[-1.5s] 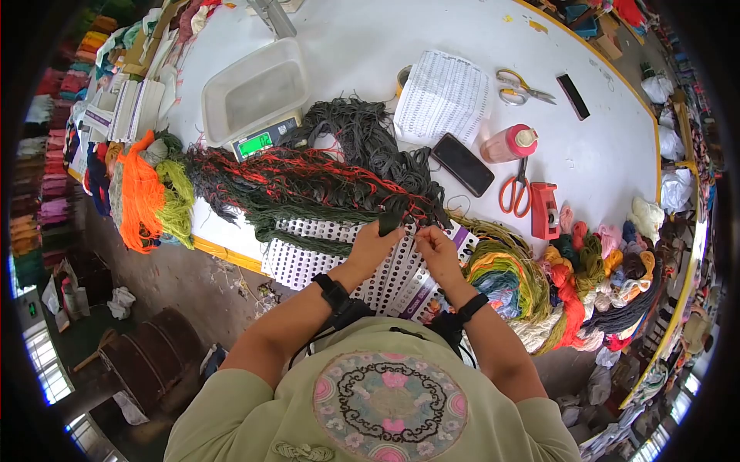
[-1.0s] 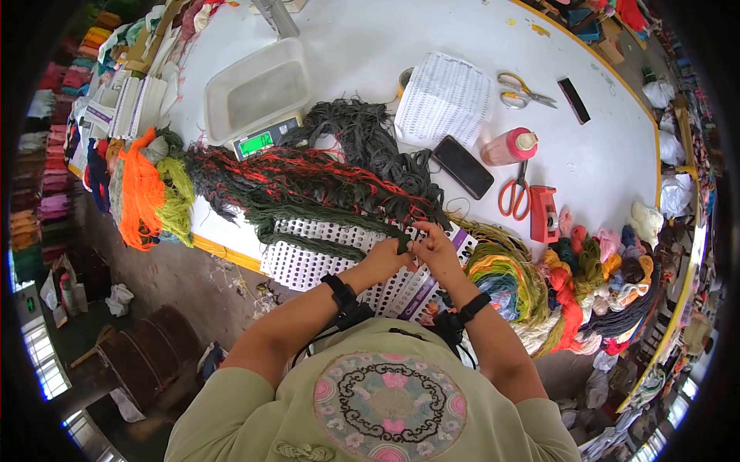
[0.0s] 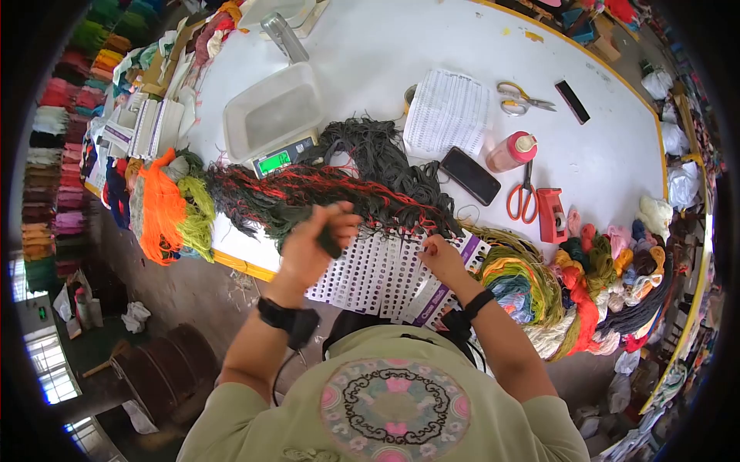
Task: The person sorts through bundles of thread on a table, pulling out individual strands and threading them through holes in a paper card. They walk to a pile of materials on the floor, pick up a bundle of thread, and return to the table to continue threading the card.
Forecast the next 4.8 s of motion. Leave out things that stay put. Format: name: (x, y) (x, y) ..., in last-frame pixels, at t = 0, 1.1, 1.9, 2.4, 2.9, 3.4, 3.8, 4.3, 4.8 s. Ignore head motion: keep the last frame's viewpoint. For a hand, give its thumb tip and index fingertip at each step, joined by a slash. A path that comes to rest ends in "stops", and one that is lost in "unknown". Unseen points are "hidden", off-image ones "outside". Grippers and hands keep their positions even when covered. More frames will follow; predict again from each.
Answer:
dark green thread bundle: (298, 224) (268, 282) (298, 250) (342, 235) (357, 231) (362, 228) (357, 225) (357, 231) (357, 231)
left hand: (313, 205)/(344, 206) (337, 304)/(371, 301) (265, 212)/(280, 211) (419, 240)/(419, 243) (435, 244)/(430, 249) (438, 247)/(434, 250) (426, 229)/(427, 232) (434, 248)/(427, 250) (433, 249)/(424, 250)
right hand: (421, 255)/(428, 247) (355, 318)/(357, 313) (587, 333)/(584, 335) (485, 258)/(487, 255) (446, 247)/(449, 244) (445, 246)/(449, 241) (445, 247)/(448, 245) stops

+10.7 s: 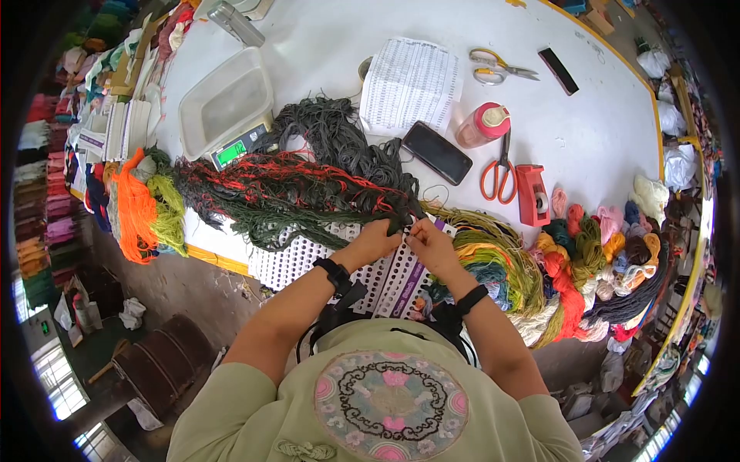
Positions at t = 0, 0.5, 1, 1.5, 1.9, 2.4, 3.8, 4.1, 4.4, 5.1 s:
dark green thread bundle: (314, 223) (314, 224) (315, 225) (304, 227) (266, 232) (264, 244) (228, 260) (209, 257) (225, 233) (295, 217)
left hand: (402, 236)/(398, 241) (398, 242)/(402, 243) (409, 245)/(410, 248) (385, 236)/(382, 242) (339, 230)/(343, 239) (339, 260)/(354, 266) (301, 264)/(330, 263) (251, 233)/(269, 240) (188, 193)/(198, 191) (393, 236)/(392, 236)
right hand: (409, 241)/(415, 235) (410, 240)/(415, 236) (410, 236)/(412, 232) (401, 245)/(410, 236) (401, 245)/(411, 240) (397, 246)/(410, 242) (323, 284)/(326, 281) (352, 320)/(350, 317) (570, 361)/(568, 367) (427, 254)/(428, 254)

